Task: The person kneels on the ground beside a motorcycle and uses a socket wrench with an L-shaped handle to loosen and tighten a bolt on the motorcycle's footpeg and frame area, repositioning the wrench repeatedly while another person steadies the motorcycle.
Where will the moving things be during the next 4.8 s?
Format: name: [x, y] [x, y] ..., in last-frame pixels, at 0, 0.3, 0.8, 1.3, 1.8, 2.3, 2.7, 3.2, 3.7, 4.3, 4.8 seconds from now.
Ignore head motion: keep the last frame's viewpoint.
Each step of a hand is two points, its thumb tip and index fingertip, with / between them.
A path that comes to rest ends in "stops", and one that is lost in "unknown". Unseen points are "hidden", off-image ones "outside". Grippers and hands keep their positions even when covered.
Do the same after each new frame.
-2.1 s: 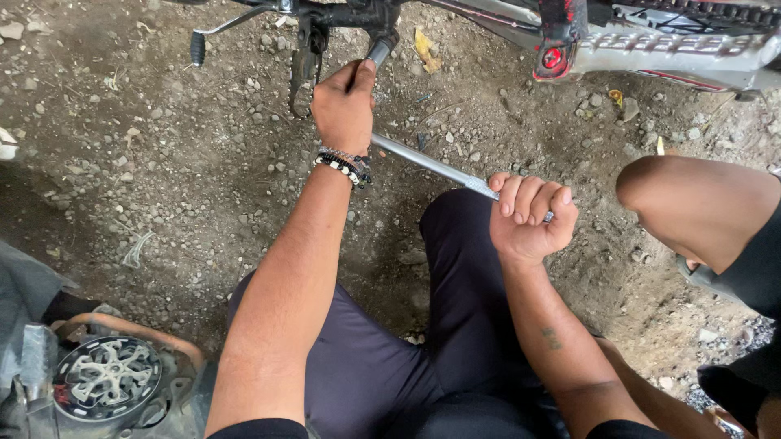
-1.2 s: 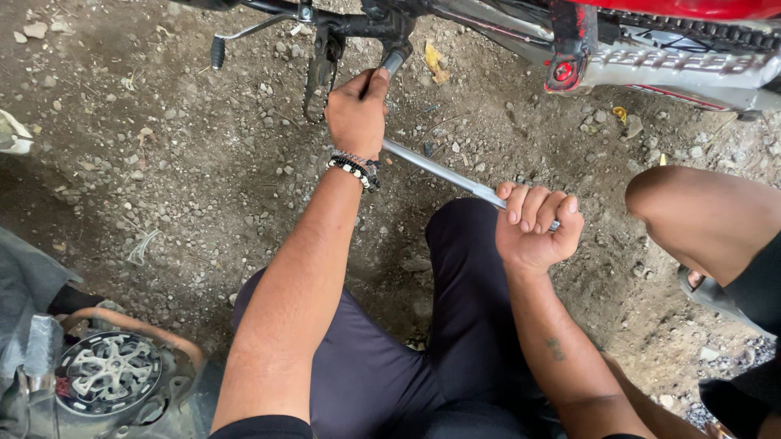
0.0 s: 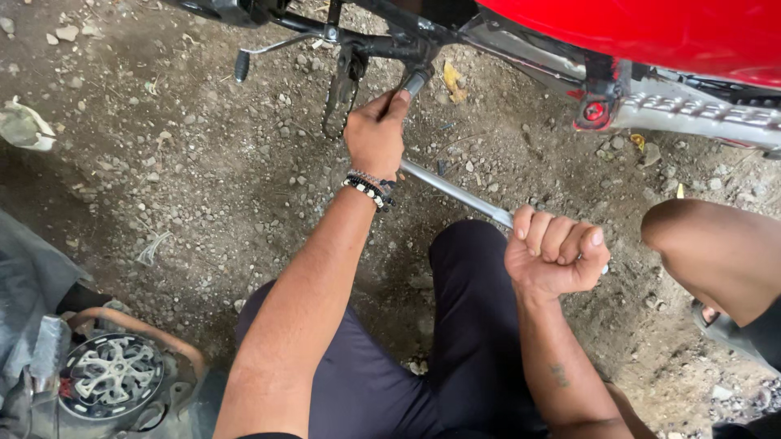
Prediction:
chrome L-shaped wrench handle: [470, 200] [475, 199] [487, 184] [489, 165] [498, 149] [498, 197] [463, 195] [456, 194] [496, 180] [466, 203] [443, 201]
chrome deep socket: [415, 84] [416, 85] [417, 86] [419, 87] [419, 84] [414, 95] [412, 89] [416, 84] [414, 91] [393, 102] [416, 89]
left hand: [403, 96]/[404, 91] [403, 96]/[404, 92] [403, 95]/[408, 96] [400, 91]/[405, 95] [403, 94]/[408, 92] [398, 108]/[402, 118] [405, 103]/[399, 91] [409, 94]/[400, 79] [406, 94]/[410, 95] [390, 108]/[382, 95] [411, 105]/[400, 89]
right hand: [600, 231]/[568, 260] [612, 225]/[579, 258] [632, 198]/[608, 239] [614, 140]/[592, 200] [666, 116]/[613, 188] [682, 204]/[618, 254] [588, 221]/[569, 243] [557, 214]/[546, 241] [651, 185]/[615, 227] [604, 206]/[581, 237] [519, 222]/[513, 240]

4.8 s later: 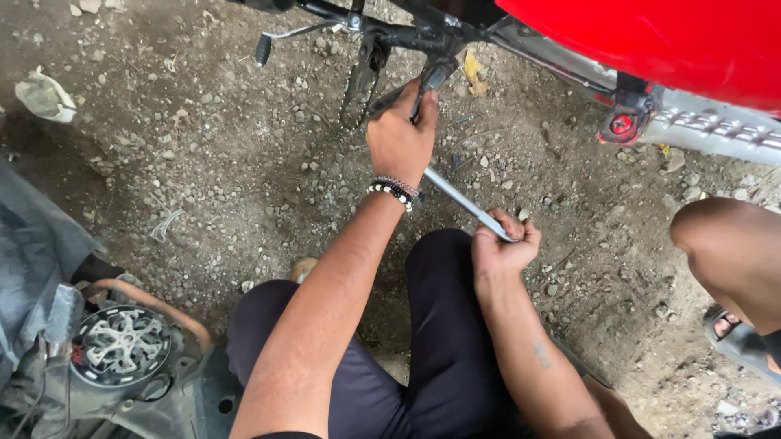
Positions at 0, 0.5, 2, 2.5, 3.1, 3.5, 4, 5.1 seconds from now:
chrome L-shaped wrench handle: [455, 195] [470, 194] [447, 196] [455, 196] [463, 190] [481, 179] [459, 201] [501, 174]
chrome deep socket: [434, 79] [436, 79] [397, 91] [436, 81] [434, 80] [431, 84] [430, 90] [432, 76]
left hand: [429, 95]/[419, 79] [428, 94]/[417, 83] [390, 99]/[392, 108] [434, 94]/[421, 79] [431, 90]/[418, 74] [415, 83]/[420, 90] [426, 101]/[413, 87] [418, 80]/[423, 83]
right hand: [530, 221]/[523, 240] [593, 230]/[576, 256] [587, 222]/[563, 250] [529, 226]/[520, 243] [571, 222]/[556, 245] [592, 218]/[573, 257] [546, 223]/[540, 245] [651, 191]/[615, 237]

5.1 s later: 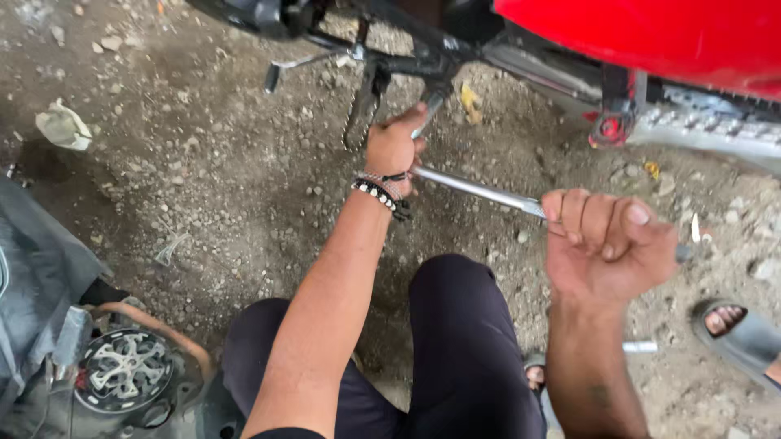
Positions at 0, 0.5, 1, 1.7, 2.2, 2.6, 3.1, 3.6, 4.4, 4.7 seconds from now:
chrome L-shaped wrench handle: [500, 196] [487, 216] [465, 223] [458, 211] [486, 170] [454, 225] [429, 212] [425, 212] [445, 196] [437, 186]
chrome deep socket: [432, 106] [433, 106] [413, 116] [434, 105] [434, 104] [414, 122] [433, 106] stops
left hand: [419, 110]/[423, 112] [419, 112]/[419, 115] [403, 124]/[403, 124] [430, 114]/[421, 100] [415, 92]/[417, 106] [412, 131]/[402, 119] [432, 119]/[421, 102] [437, 123]/[425, 99] [427, 119]/[436, 101] [413, 123]/[428, 109]
right hand: [645, 211]/[613, 255] [631, 255]/[583, 274] [585, 245]/[558, 272] [537, 233]/[528, 260] [596, 157]/[578, 211] [554, 247]/[540, 262] [446, 243]/[441, 237] [417, 232]/[411, 218] [446, 218]/[453, 214] [431, 196]/[429, 188]

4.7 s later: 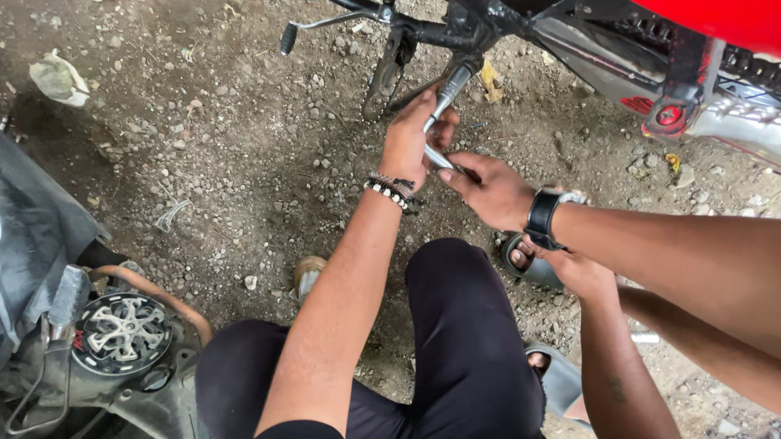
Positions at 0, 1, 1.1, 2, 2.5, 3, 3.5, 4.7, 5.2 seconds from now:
chrome L-shaped wrench handle: [449, 166] [452, 171] [465, 202] [460, 215] [420, 249] [457, 230] [455, 223] [405, 207] [372, 204]
chrome deep socket: [455, 82] [457, 84] [451, 98] [401, 148] [312, 165] [309, 154] [287, 129] [439, 75] [443, 75]
left hand: [429, 97]/[445, 83] [442, 95]/[455, 111] [434, 101]/[449, 125] [421, 153]/[416, 163] [255, 127]/[281, 143] [273, 120]/[294, 138] [284, 110]/[295, 131] [459, 93]/[433, 89] [443, 90]/[437, 96]
right hand: [443, 175]/[440, 167] [462, 190]/[460, 177] [482, 209]/[485, 183] [441, 211]/[447, 215] [503, 275]/[517, 290] [660, 322]/[608, 318] [642, 273]/[590, 309] [380, 229]/[380, 243] [348, 210]/[336, 224]

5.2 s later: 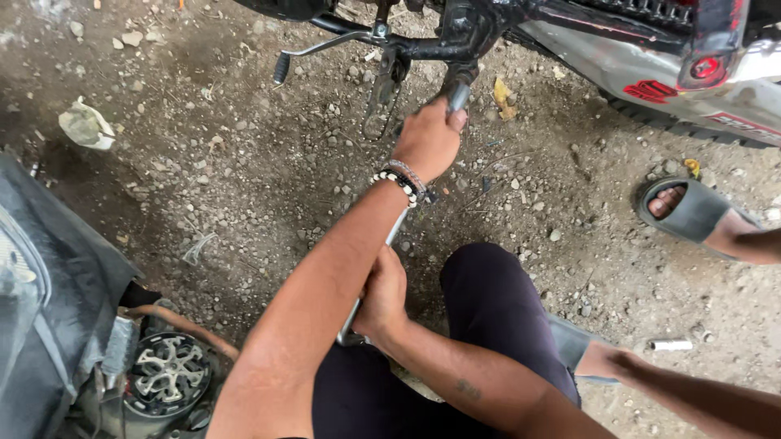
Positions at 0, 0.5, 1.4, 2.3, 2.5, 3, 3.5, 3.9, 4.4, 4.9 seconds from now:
chrome L-shaped wrench handle: [397, 228] [373, 218] [415, 206] [396, 223] [387, 212] [393, 208] [395, 210] [406, 186] [403, 193] [422, 175]
left hand: [459, 112]/[453, 117] [452, 108]/[449, 118] [378, 265]/[385, 272] [352, 270]/[377, 281] [340, 276]/[346, 269] [336, 267]/[337, 290] [361, 249]/[363, 266] [374, 233]/[370, 233] [382, 233]/[380, 239] [413, 220]/[402, 224]
right hand: [374, 237]/[363, 251] [351, 274]/[332, 288] [489, 117]/[439, 135] [468, 100]/[456, 123] [445, 94]/[447, 122] [434, 103]/[436, 111] [432, 125]/[421, 140] [403, 244]/[350, 259] [368, 280]/[378, 300] [501, 116]/[445, 124]

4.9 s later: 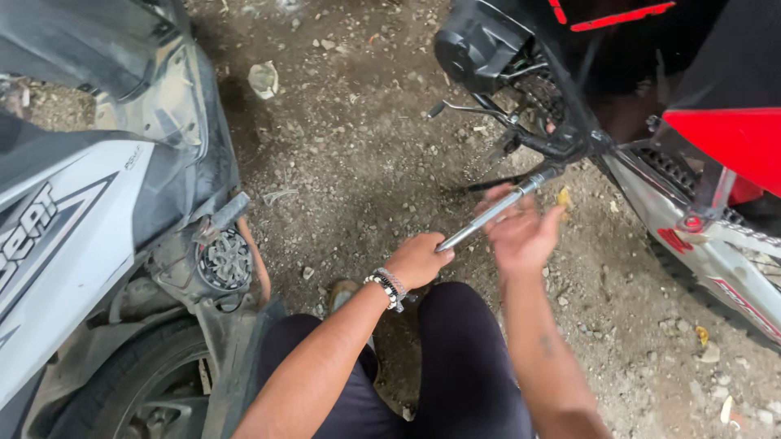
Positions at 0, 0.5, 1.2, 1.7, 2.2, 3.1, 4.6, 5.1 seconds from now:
chrome L-shaped wrench handle: [476, 223] [460, 230] [439, 197] [471, 225] [456, 212] [458, 222] [513, 249] [482, 232]
chrome deep socket: [531, 184] [538, 164] [536, 159] [548, 161] [559, 163] [556, 158] [559, 146] [565, 140]
left hand: [452, 253]/[441, 253] [412, 252]/[413, 258] [383, 196]/[395, 218] [409, 253]/[427, 268] [389, 232]/[407, 247] [409, 250]/[414, 258] [564, 172]/[551, 195] [553, 173]/[528, 183]
right hand: [557, 208]/[512, 195] [542, 150]/[531, 167] [555, 151]/[539, 154] [581, 151]/[561, 161] [541, 147]/[533, 154] [537, 147]/[534, 161] [534, 293]/[510, 292] [449, 236]/[440, 236]

